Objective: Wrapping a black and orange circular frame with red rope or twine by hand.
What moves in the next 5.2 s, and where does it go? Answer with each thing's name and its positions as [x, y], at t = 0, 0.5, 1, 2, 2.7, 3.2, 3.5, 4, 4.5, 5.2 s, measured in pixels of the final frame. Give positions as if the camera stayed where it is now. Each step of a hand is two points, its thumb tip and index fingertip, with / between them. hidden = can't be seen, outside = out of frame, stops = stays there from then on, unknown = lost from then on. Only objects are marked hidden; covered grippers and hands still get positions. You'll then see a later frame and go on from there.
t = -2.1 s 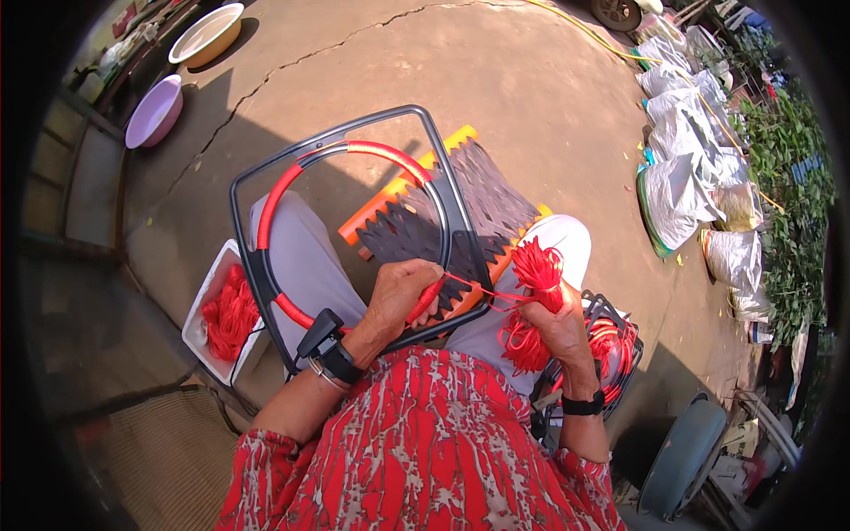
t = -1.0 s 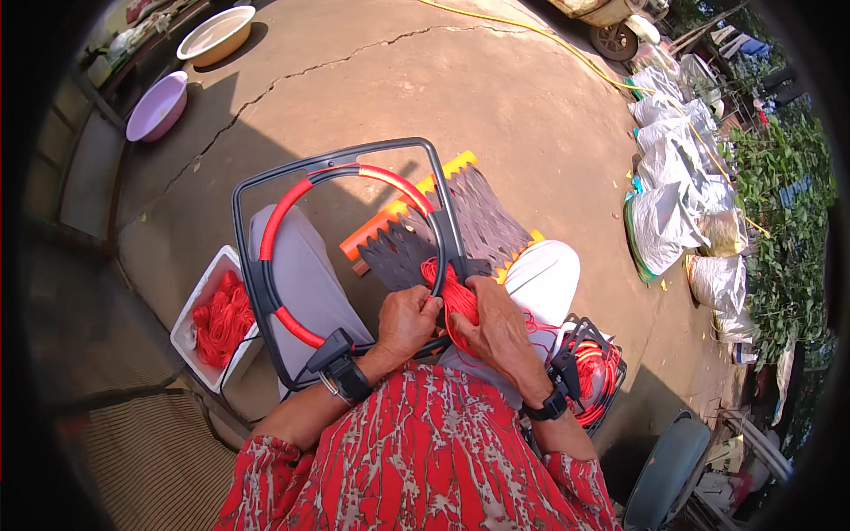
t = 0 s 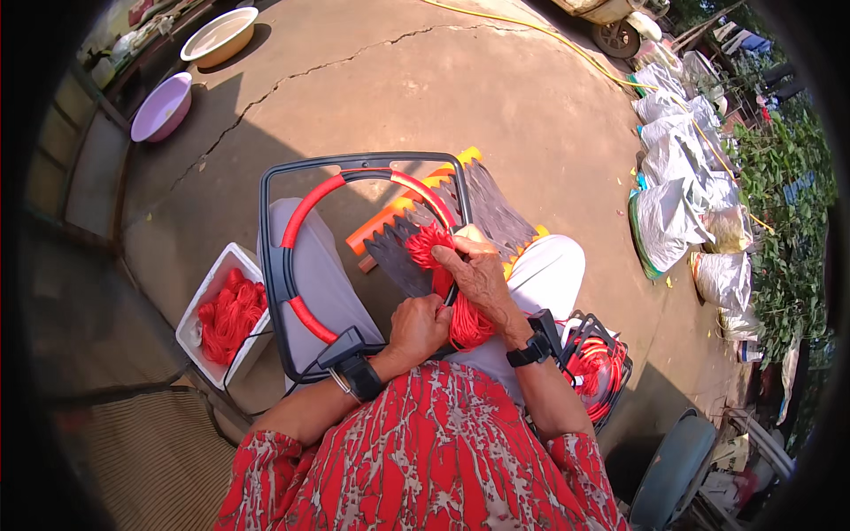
black frame with red-wrapped ring: [368, 263] [369, 269] [367, 268] [360, 254] [366, 261] [367, 268] [361, 262] [353, 253] [352, 254] [359, 252]
bundle of red rope: [449, 283] [432, 293] [430, 293] [432, 288] [431, 286] [427, 269] [595, 287] [620, 340] [525, 317] [592, 312]
left hand: [450, 313]/[438, 316] [444, 316]/[438, 323] [443, 322]/[436, 322] [441, 299]/[430, 307] [439, 309]/[427, 318] [442, 316]/[432, 320] [439, 305]/[426, 313] [434, 283]/[428, 298] [435, 288]/[426, 301] [441, 288]/[430, 301]
right hand: [434, 261]/[447, 259] [401, 267]/[413, 265] [408, 279]/[421, 266] [433, 264]/[445, 257] [498, 282]/[505, 276] [417, 262]/[422, 254] [608, 260]/[610, 266] [621, 326]/[621, 325] [521, 316]/[521, 299] [573, 312]/[575, 301]

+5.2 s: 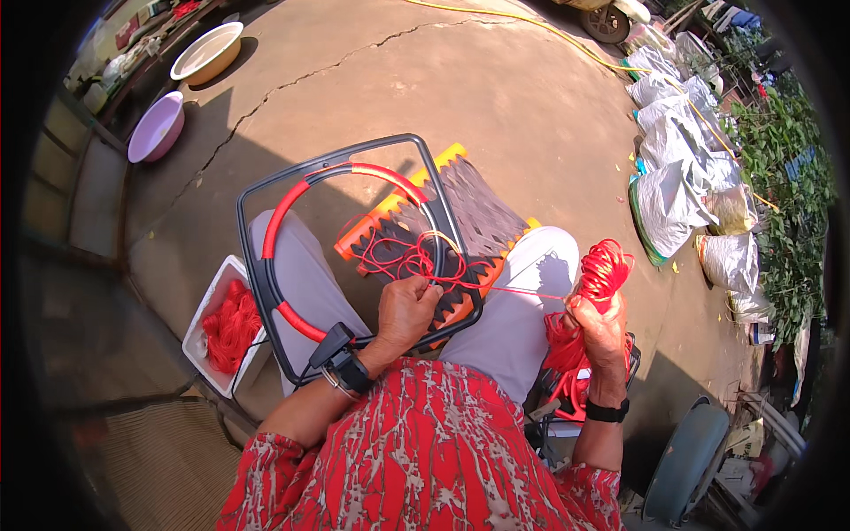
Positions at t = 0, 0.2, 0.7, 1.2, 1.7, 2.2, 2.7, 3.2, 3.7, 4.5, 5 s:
black frame with red-wrapped ring: [351, 256] [360, 257] [369, 271] [358, 259] [350, 259] [349, 255] [342, 251] [332, 254] [332, 255] [345, 254] [347, 258]
bundle of red rope: [587, 303] [589, 300] [468, 298] [510, 311] [529, 293] [536, 264] [529, 329] [692, 314] [567, 299] [546, 323] [570, 302]
left hand: [434, 287]/[425, 300] [445, 295]/[434, 304] [449, 314]/[446, 314] [446, 297]/[443, 307] [440, 290]/[431, 302] [444, 287]/[439, 307] [434, 285]/[430, 302] [419, 273]/[418, 289] [416, 275]/[416, 289] [427, 279]/[432, 286] [436, 283]/[437, 298]
right hand: [567, 304]/[569, 292] [577, 287]/[580, 268] [445, 301]/[452, 293] [499, 320]/[497, 314] [518, 284]/[518, 277] [526, 254]/[524, 247] [526, 330]/[521, 318] [701, 302]/[703, 302] [558, 291]/[556, 279] [535, 324]/[530, 317] [557, 298]/[560, 286]

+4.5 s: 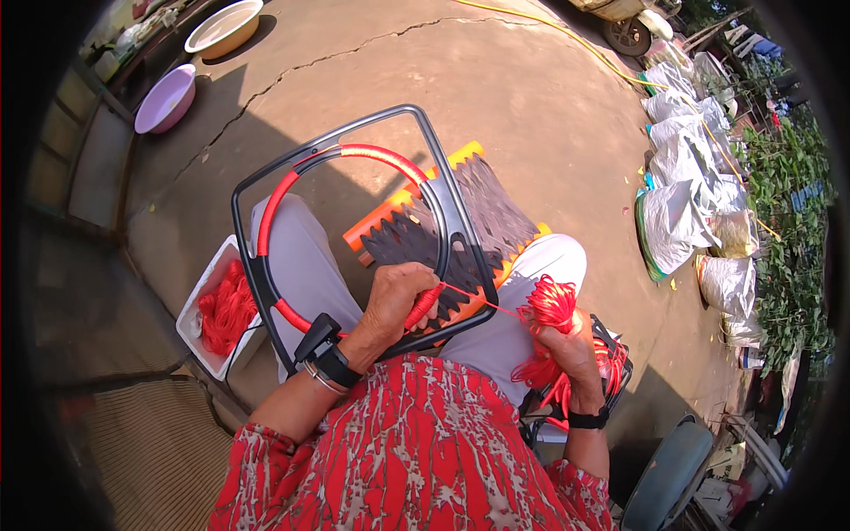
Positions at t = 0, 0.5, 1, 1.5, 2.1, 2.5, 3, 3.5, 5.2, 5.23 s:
black frame with red-wrapped ring: [353, 243] [354, 247] [364, 247] [377, 251] [380, 255] [377, 257] [379, 255] [379, 257] [369, 254] [366, 251]
bundle of red rope: [549, 329] [574, 311] [531, 284] [527, 270] [526, 273] [518, 279] [517, 276] [514, 281] [528, 283] [542, 278]
left hand: [435, 276]/[439, 283] [442, 280]/[442, 296] [455, 281]/[454, 298] [472, 276]/[486, 282] [472, 305]/[472, 315] [462, 314]/[466, 318] [474, 284]/[473, 304] [464, 288]/[471, 304] [458, 297]/[457, 316] [457, 294]/[455, 313]
right hand: [538, 329]/[533, 322] [562, 305]/[565, 294] [514, 269]/[513, 272] [507, 257]/[511, 265] [506, 262]/[509, 266] [500, 268]/[502, 266] [497, 265]/[498, 263] [495, 271]/[498, 270] [520, 263]/[519, 273] [533, 256]/[530, 265]

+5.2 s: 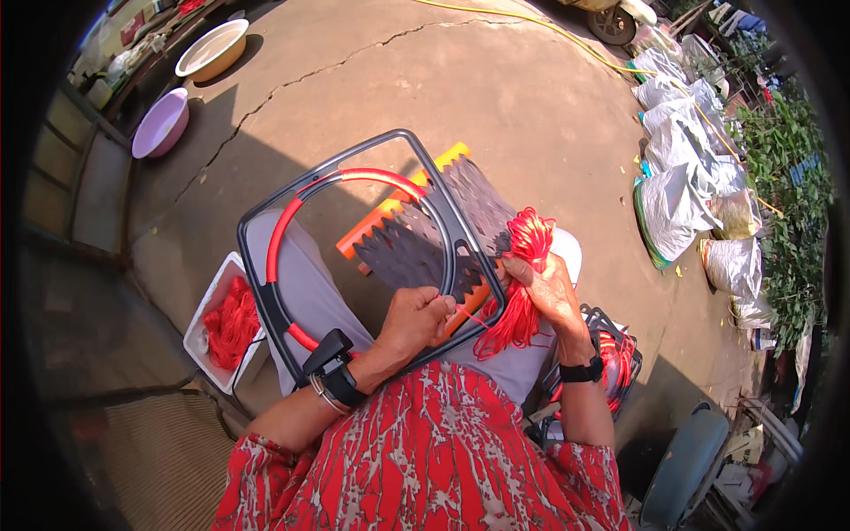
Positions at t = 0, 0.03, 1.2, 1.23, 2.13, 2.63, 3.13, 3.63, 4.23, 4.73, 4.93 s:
black frame with red-wrapped ring: [361, 262] [358, 259] [348, 242] [346, 242] [367, 263] [364, 255] [350, 248] [346, 226] [360, 254] [340, 259] [332, 255]
bundle of red rope: [522, 280] [536, 274] [460, 295] [456, 289] [450, 299] [464, 179] [727, 341] [530, 302] [573, 245] [747, 305] [752, 328]
left hand: [453, 299]/[452, 318] [451, 296]/[451, 316] [446, 291]/[429, 300] [444, 288]/[427, 297] [447, 302]/[437, 311] [451, 301]/[437, 309] [433, 288]/[419, 296] [444, 301]/[440, 300] [448, 301]/[443, 303] [430, 288]/[418, 297] [421, 277]/[412, 290]
right hand: [512, 260]/[512, 270] [525, 252]/[524, 262] [453, 291]/[463, 261] [447, 287]/[457, 254] [430, 268]/[440, 264] [511, 121]/[498, 118] [738, 310]/[744, 311] [515, 305]/[518, 281] [577, 221]/[586, 223] [769, 291]/[768, 296] [775, 318]/[772, 321]

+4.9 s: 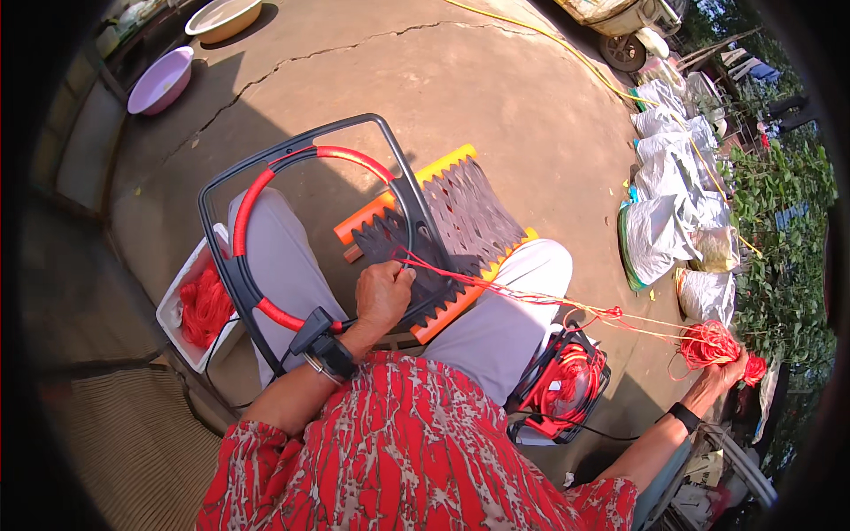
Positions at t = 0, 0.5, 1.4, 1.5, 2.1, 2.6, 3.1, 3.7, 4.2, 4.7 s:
black frame with red-wrapped ring: [323, 240] [313, 229] [324, 234] [328, 234] [331, 243] [349, 252] [351, 257] [346, 256] [342, 251] [343, 242]
bundle of red rope: [720, 350] [609, 329] [540, 310] [540, 310] [531, 307] [496, 295] [490, 307] [523, 292] [483, 326] [446, 304]
left hand: [411, 272]/[400, 284] [403, 249]/[399, 271] [411, 252]/[416, 267] [412, 258]/[415, 272] [421, 272]/[422, 282] [429, 298]/[430, 318] [428, 309]/[429, 326] [431, 302]/[430, 321] [435, 302]/[425, 317] [436, 292]/[421, 301]
right hand: [742, 344]/[740, 345] [614, 313]/[614, 298] [532, 312]/[533, 308] [535, 311]/[536, 308] [526, 297]/[528, 290] [480, 284]/[480, 278] [473, 302]/[473, 294] [515, 286]/[524, 266] [477, 319]/[485, 301] [453, 302]/[461, 283]

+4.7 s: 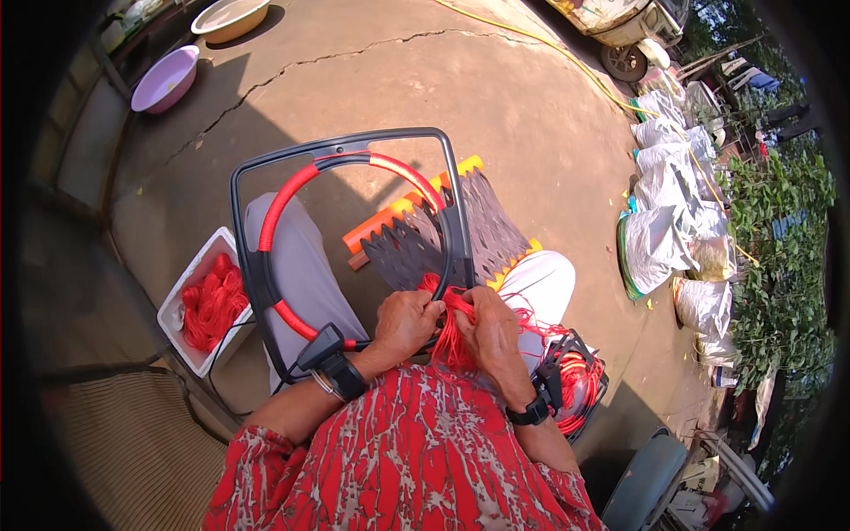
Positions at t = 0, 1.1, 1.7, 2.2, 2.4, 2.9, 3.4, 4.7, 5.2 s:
black frame with red-wrapped ring: [353, 251] [353, 261] [372, 259] [365, 256] [353, 245] [333, 231] [339, 239] [349, 247] [341, 248]
bundle of red rope: [453, 315] [426, 288] [414, 252] [514, 185] [630, 232] [691, 358] [511, 312] [539, 326] [492, 340]
left hand: [444, 302]/[428, 311] [434, 314]/[418, 324] [452, 321]/[432, 330] [443, 308]/[427, 317] [433, 290]/[411, 299] [417, 269]/[399, 281] [423, 279]/[405, 297] [435, 292]/[429, 306] [432, 287]/[422, 303]
right hand: [460, 313]/[469, 294] [407, 270]/[419, 250] [417, 230]/[416, 221] [505, 167]/[515, 143] [625, 222]/[625, 191] [712, 332]/[712, 324] [498, 296]/[504, 288] [552, 298]/[548, 304] [490, 354]/[494, 321]

